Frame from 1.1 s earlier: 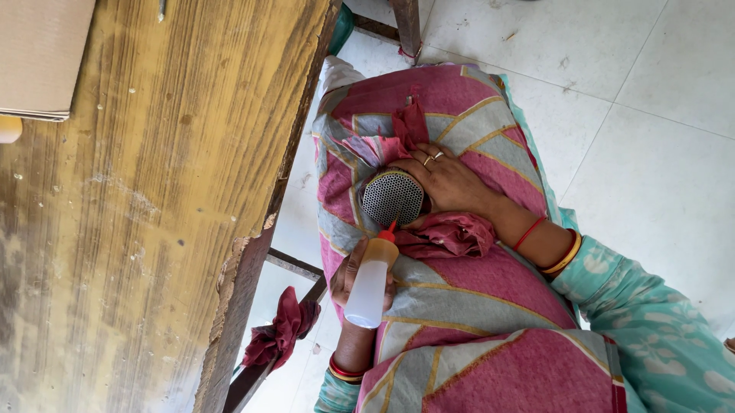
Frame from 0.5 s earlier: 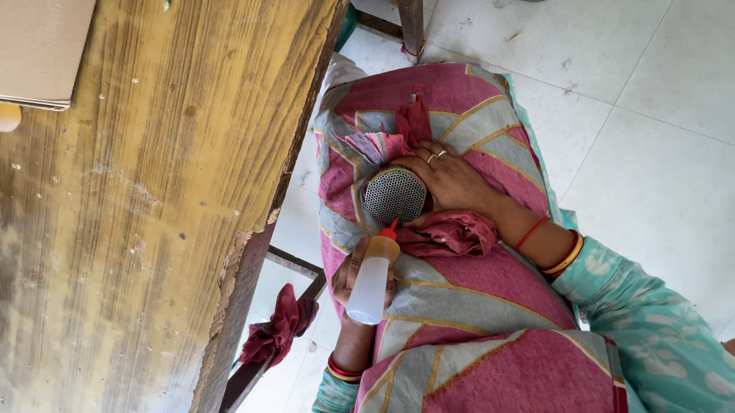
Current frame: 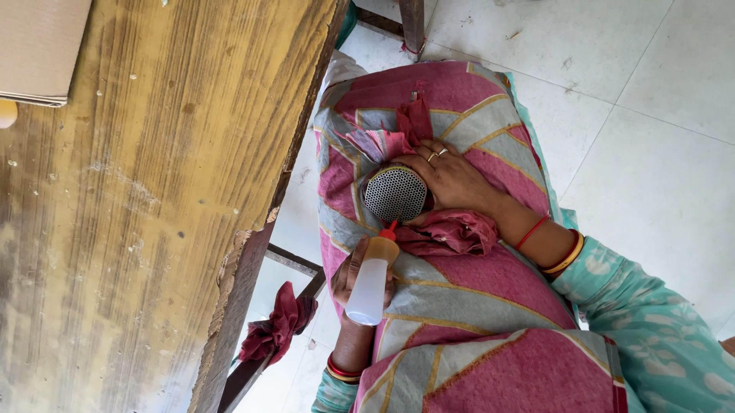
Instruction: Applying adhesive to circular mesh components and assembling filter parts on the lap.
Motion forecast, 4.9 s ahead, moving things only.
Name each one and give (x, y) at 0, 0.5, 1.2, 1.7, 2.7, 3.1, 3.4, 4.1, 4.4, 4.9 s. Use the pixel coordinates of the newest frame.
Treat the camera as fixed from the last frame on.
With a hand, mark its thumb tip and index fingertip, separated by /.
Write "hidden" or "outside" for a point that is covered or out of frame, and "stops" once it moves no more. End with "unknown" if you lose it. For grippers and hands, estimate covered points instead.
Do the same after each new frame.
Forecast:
squeeze glue bottle with red nozzle: (372, 279) (371, 281) (370, 286) (355, 277) (378, 246) (377, 249) (375, 253) stops
left hand: (389, 265)/(371, 245) (388, 268)/(375, 254) (386, 267)/(368, 249) (379, 268)/(358, 238) (397, 237)/(381, 222) (395, 238)/(382, 224) (396, 240)/(372, 215) (394, 240)/(371, 216) (395, 241)/(379, 224) (395, 244)/(375, 221)

